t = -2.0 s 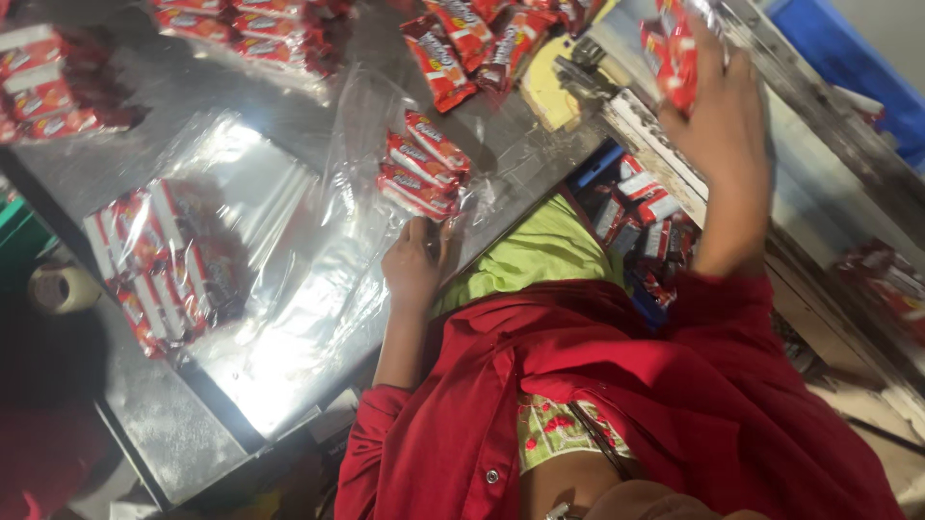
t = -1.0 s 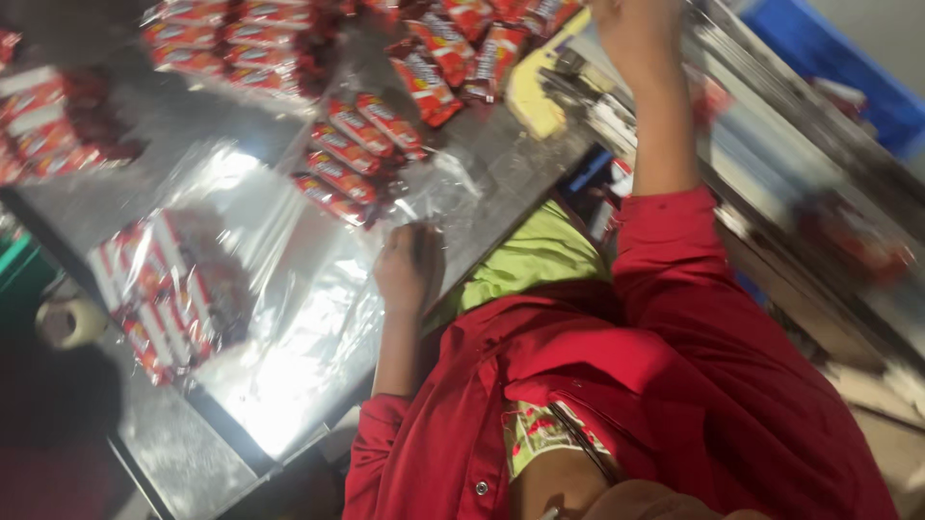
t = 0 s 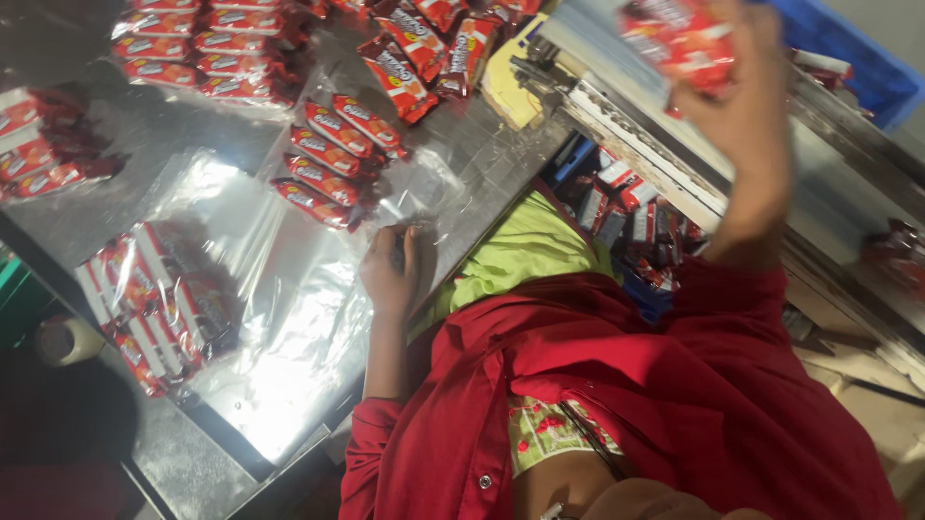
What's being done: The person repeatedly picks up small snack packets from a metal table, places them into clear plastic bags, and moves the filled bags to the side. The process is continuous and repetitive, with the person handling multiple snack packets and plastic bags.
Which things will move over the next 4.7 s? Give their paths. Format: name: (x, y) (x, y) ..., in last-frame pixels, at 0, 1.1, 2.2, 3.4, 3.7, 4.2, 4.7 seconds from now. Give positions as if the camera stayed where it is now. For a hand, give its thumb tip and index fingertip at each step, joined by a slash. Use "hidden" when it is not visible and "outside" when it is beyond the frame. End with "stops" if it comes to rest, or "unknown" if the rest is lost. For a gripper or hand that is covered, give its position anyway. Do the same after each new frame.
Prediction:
clear plastic bag: (361, 162) (364, 161) (362, 156) hidden hidden (199, 66) (199, 66)
clear plastic bag: hidden hidden hidden (340, 175) (365, 150) (382, 159) (374, 157)
bunch of red snack packets: (682, 43) (409, 177) (409, 177) hidden hidden hidden hidden
left hand: (407, 230)/(403, 234) (428, 230)/(403, 226) (424, 232)/(408, 229) (404, 251)/(385, 232) (395, 205)/(389, 182) (407, 248)/(406, 241) (406, 239)/(403, 231)
right hand: (653, 82)/outside (518, 165)/(528, 151) (573, 148)/(574, 79) (333, 93)/(325, 79) (454, 193)/(440, 174) (654, 106)/(678, 41) (674, 119)/(716, 44)

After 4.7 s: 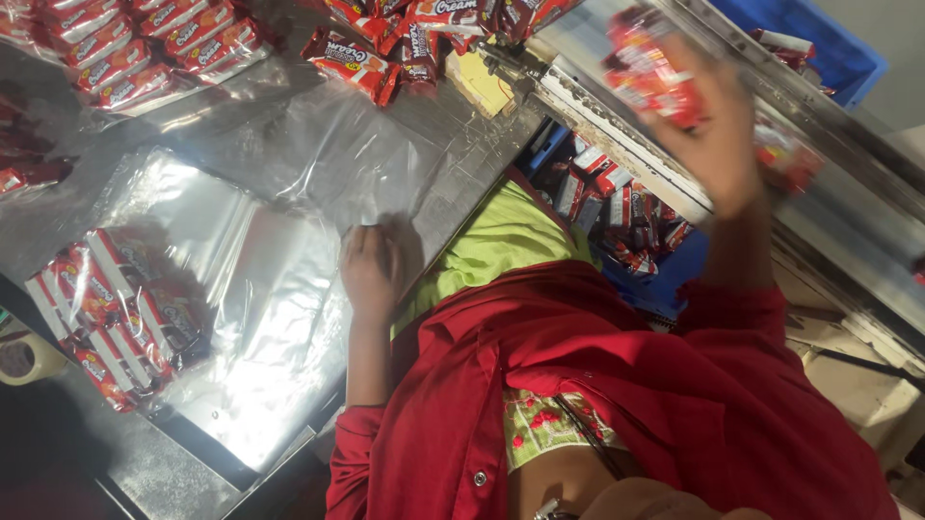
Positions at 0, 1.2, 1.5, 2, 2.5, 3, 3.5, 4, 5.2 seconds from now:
clear plastic bag: (354, 159) (302, 191) (317, 189) (357, 175) (360, 187) (330, 185) (325, 186) (354, 161) (340, 179)
bunch of red snack packets: (653, 72) (385, 201) (369, 193) (393, 186) (393, 186) (393, 186) hidden hidden hidden
bunch of red snack packets: hidden hidden hidden hidden (623, 12) (432, 255) (306, 184) stops
bunch of red snack packets: hidden hidden hidden hidden hidden hidden hidden (649, 60) (400, 185)
left hand: (390, 243)/(387, 234) (357, 268)/(330, 254) (410, 242)/(387, 243) (427, 249)/(408, 247) (425, 244)/(409, 247) (386, 234)/(384, 235) (390, 238)/(378, 230) (398, 230)/(389, 218) (431, 237)/(398, 220)
right hand: (656, 116)/(697, 41) (400, 210)/(400, 186) (416, 237)/(407, 197) (548, 44)/(544, 9) (597, 22)/outside (461, 251)/(439, 218) (491, 160)/(494, 110) (645, 114)/(668, 36) (462, 232)/(459, 211)

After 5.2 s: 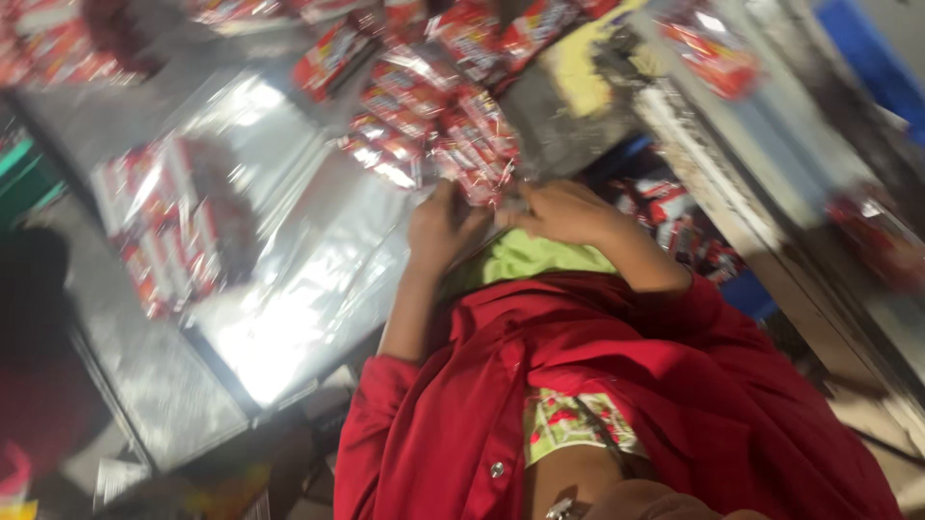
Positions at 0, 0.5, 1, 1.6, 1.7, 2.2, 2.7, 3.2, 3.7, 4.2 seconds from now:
clear plastic bag: (431, 123) (433, 111) (407, 127) (278, 82) (225, 14) stops
clear plastic bag: hidden hidden hidden hidden (391, 149) (420, 119) (415, 124) (392, 133) (404, 105) (416, 133)
bunch of red snack packets: hidden (808, 85) (506, 231) hidden hidden hidden hidden hidden hidden hidden
bunch of red snack packets: hidden hidden hidden hidden hidden (708, 34) (783, 65) (493, 168) (454, 149) (393, 70)
left hand: (489, 207)/(459, 184) (476, 197)/(452, 198) (449, 185)/(449, 190) (455, 224)/(434, 197) (454, 219)/(436, 192) (439, 202)/(433, 194) (443, 196)/(430, 197) (457, 197)/(453, 186) (403, 216)/(396, 203) (464, 209)/(443, 200)
right hand: (520, 208)/(519, 188) (767, 123)/(816, 59) (518, 218)/(515, 187) (356, 94)/(356, 57) (329, 14)/outside (684, 56)/outside (741, 108)/(800, 37) (513, 214)/(523, 133) (454, 171)/(462, 132) (592, 52)/(604, 17)

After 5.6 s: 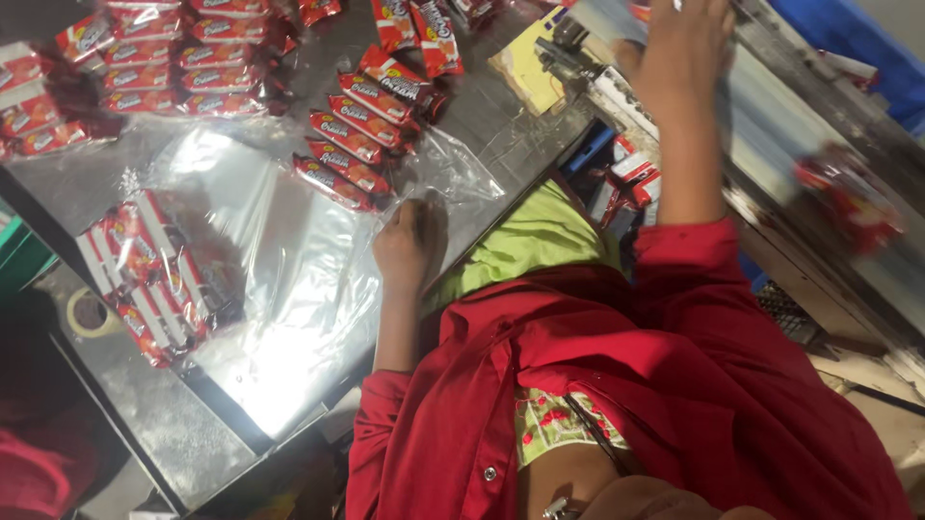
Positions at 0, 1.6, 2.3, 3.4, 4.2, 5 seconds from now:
clear plastic bag: (383, 152) (392, 143) (387, 139) (293, 34) stops
clear plastic bag: hidden hidden hidden (287, 247) (313, 228) (390, 161)
left hand: (432, 213)/(422, 216) (460, 214)/(426, 210) (421, 206)/(424, 212) (358, 318)/(351, 297) (348, 303)/(341, 309) (427, 236)/(418, 218)
right hand: (605, 59)/outside (560, 109)/(566, 103) (515, 254)/(490, 215) (271, 204)/(245, 153) (370, 189)/(351, 166) (685, 68)/(703, 4)

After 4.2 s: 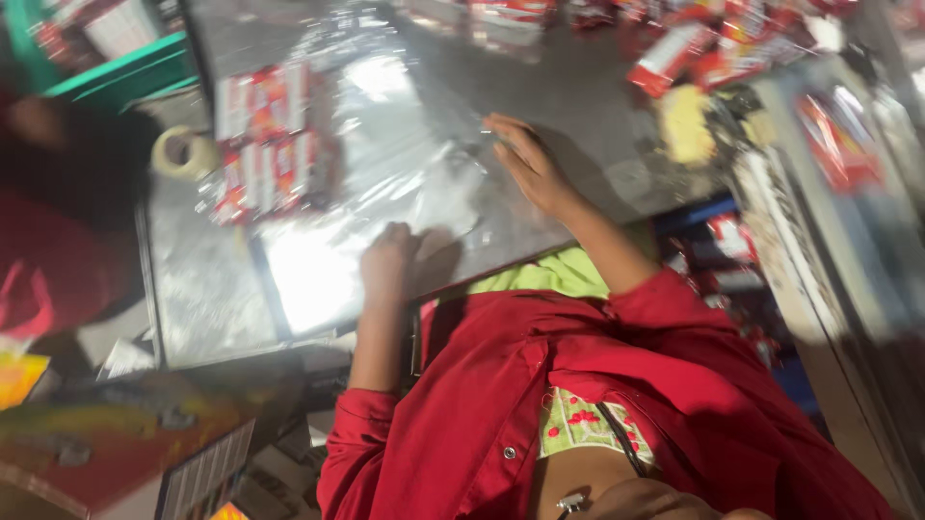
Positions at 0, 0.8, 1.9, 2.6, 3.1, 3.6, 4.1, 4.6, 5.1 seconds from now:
clear plastic bag: (426, 159) (524, 134) (489, 154) (511, 130) (547, 129) (535, 128) (548, 122) (552, 140) (555, 136)
bunch of red snack packets: hidden (864, 135) (510, 216) (584, 111) stops
bunch of red snack packets: hidden hidden hidden hidden outside (555, 230) (509, 128) stops
bunch of red snack packets: hidden hidden hidden hidden hidden hidden hidden (661, 120) (920, 188)
left hand: (417, 240)/(409, 242) (520, 215)/(521, 195) (491, 164)/(498, 164) (531, 208)/(519, 200) (550, 210)/(539, 203) (549, 210)/(544, 210) (550, 211)/(553, 199) (550, 191)/(552, 175) (556, 196)/(554, 184)
right hand: (495, 149)/(488, 121) (838, 177)/(889, 128) (541, 237)/(511, 213) (572, 238)/(579, 202) (871, 261)/outside (555, 219)/(558, 184) (579, 207)/(573, 211) (671, 154)/(724, 99) (854, 182)/outside

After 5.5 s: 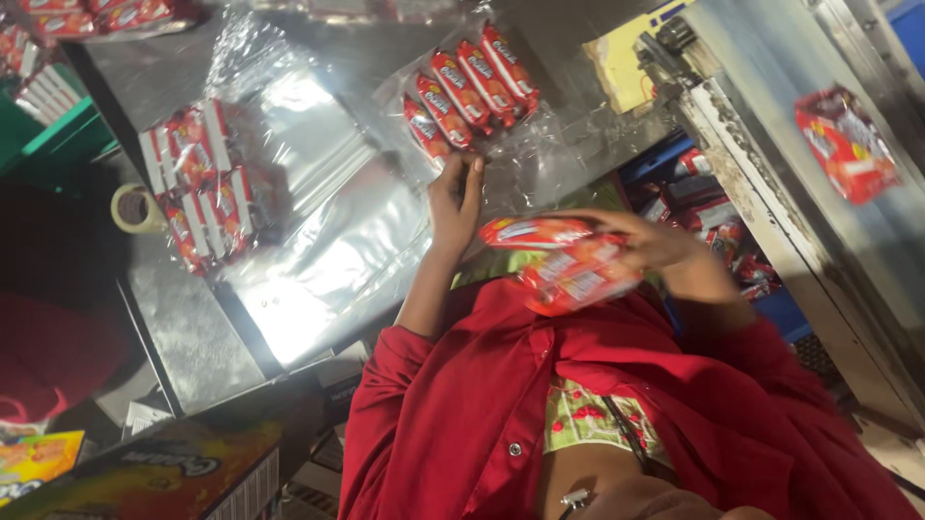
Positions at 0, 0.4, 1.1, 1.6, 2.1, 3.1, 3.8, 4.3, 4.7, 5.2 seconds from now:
clear plastic bag: (474, 113) (481, 107) (486, 114) (503, 109) (497, 114) (439, 79) outside stops
clear plastic bag: hidden hidden hidden hidden hidden hidden (457, 122) (473, 121) (473, 111) (470, 104)
bunch of red snack packets: (567, 260) (520, 118) (515, 141) (515, 141) (515, 141) (492, 54) hidden hidden hidden hidden
bunch of red snack packets: hidden hidden (831, 135) (911, 107) (767, 65) (465, 135) hidden hidden hidden hidden
bunch of red snack packets: hidden hidden hidden hidden hidden hidden hidden (849, 115) (909, 70) (902, 132)
left hand: (475, 165)/(477, 168) (544, 204)/(542, 190) (517, 198)/(489, 182) (528, 190)/(502, 180) (527, 196)/(501, 186) (490, 203)/(480, 189) (499, 233)/(487, 213) (496, 206)/(481, 204) (493, 216)/(493, 200) (492, 202)/(498, 185)
right hand: (600, 249)/(575, 178) (520, 155)/(545, 116) (820, 117)/(865, 53) (901, 157)/outside (751, 118)/(788, 52) (507, 165)/(525, 115) (491, 176)/(469, 145) (820, 128)/(905, 75) (895, 108)/outside (857, 168)/outside

